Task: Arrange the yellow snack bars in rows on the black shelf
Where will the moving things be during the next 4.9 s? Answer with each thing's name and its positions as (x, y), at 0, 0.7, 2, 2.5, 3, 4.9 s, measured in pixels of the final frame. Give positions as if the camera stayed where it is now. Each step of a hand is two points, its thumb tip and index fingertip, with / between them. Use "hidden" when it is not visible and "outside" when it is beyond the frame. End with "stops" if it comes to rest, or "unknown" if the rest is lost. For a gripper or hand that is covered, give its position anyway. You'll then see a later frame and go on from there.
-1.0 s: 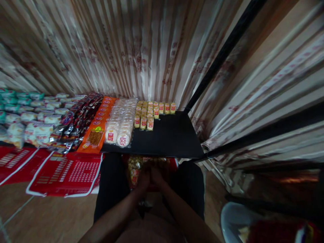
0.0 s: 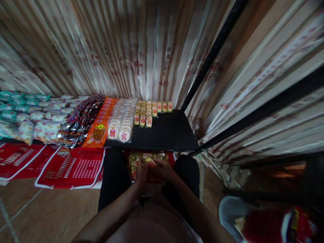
yellow snack bar with red label: (150, 161) (158, 144) (166, 117) (163, 110) (162, 109) (160, 110)
left hand: (147, 162)/(145, 158) (153, 147)/(154, 148) unknown
right hand: (154, 165)/(151, 161) (159, 149)/(160, 146) (168, 121)/(169, 118) (165, 114)/(166, 112) (165, 112)/(166, 112) (160, 154)/(156, 150)

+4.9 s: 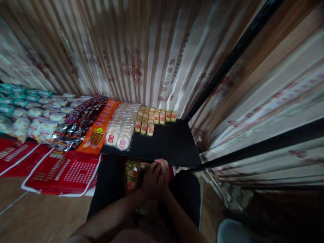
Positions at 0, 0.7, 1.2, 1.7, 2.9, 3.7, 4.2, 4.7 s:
yellow snack bar with red label: hidden hidden hidden (145, 167) (161, 139) (158, 121) stops

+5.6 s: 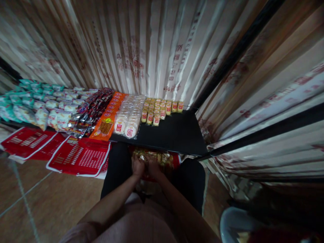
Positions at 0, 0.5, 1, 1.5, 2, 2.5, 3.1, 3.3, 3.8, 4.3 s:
yellow snack bar with red label: hidden (141, 158) (144, 162) (148, 165) (162, 148) (170, 133) (167, 120) (166, 118) (163, 117) (163, 118)
right hand: (146, 161)/(142, 159) (141, 158)/(142, 156) (146, 164)/(145, 162) (154, 165)/(153, 165) (165, 155)/(164, 152) (169, 138)/(170, 136) (168, 126)/(169, 124) (167, 123)/(168, 121) (167, 122)/(166, 121) (168, 125)/(167, 121)

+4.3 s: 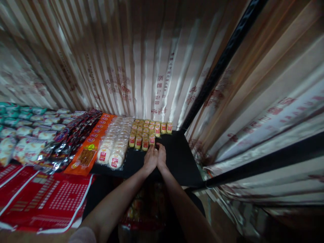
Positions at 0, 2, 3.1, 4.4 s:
yellow snack bar with red label: hidden (162, 201) (165, 169) (159, 136)
left hand: (155, 150)/(155, 146) (159, 206)/(159, 210) (159, 177)/(161, 170) (162, 144)/(160, 140)
right hand: (156, 150)/(156, 144) (163, 199)/(162, 195) (165, 176)/(163, 173) (161, 140)/(160, 139)

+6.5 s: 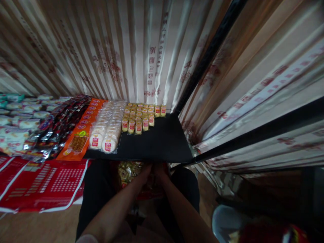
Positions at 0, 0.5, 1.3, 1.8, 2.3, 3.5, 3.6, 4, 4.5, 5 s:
yellow snack bar with red label: hidden hidden (147, 168) (154, 154) (158, 135) (152, 123) stops

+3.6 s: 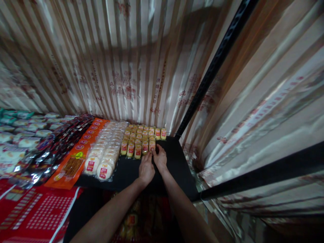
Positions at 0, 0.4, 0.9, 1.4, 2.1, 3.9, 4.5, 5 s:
left hand: (149, 165)/(152, 153) (151, 163)/(154, 152) (151, 162)/(154, 153) (143, 155)/(139, 143) (140, 152)/(132, 143) (147, 223)/(149, 218) (146, 222)/(149, 219) (138, 221)/(143, 207)
right hand: (153, 149)/(156, 145) (154, 142)/(152, 140) (153, 141)/(153, 139) (153, 139)/(156, 136) (150, 140)/(154, 137) unknown

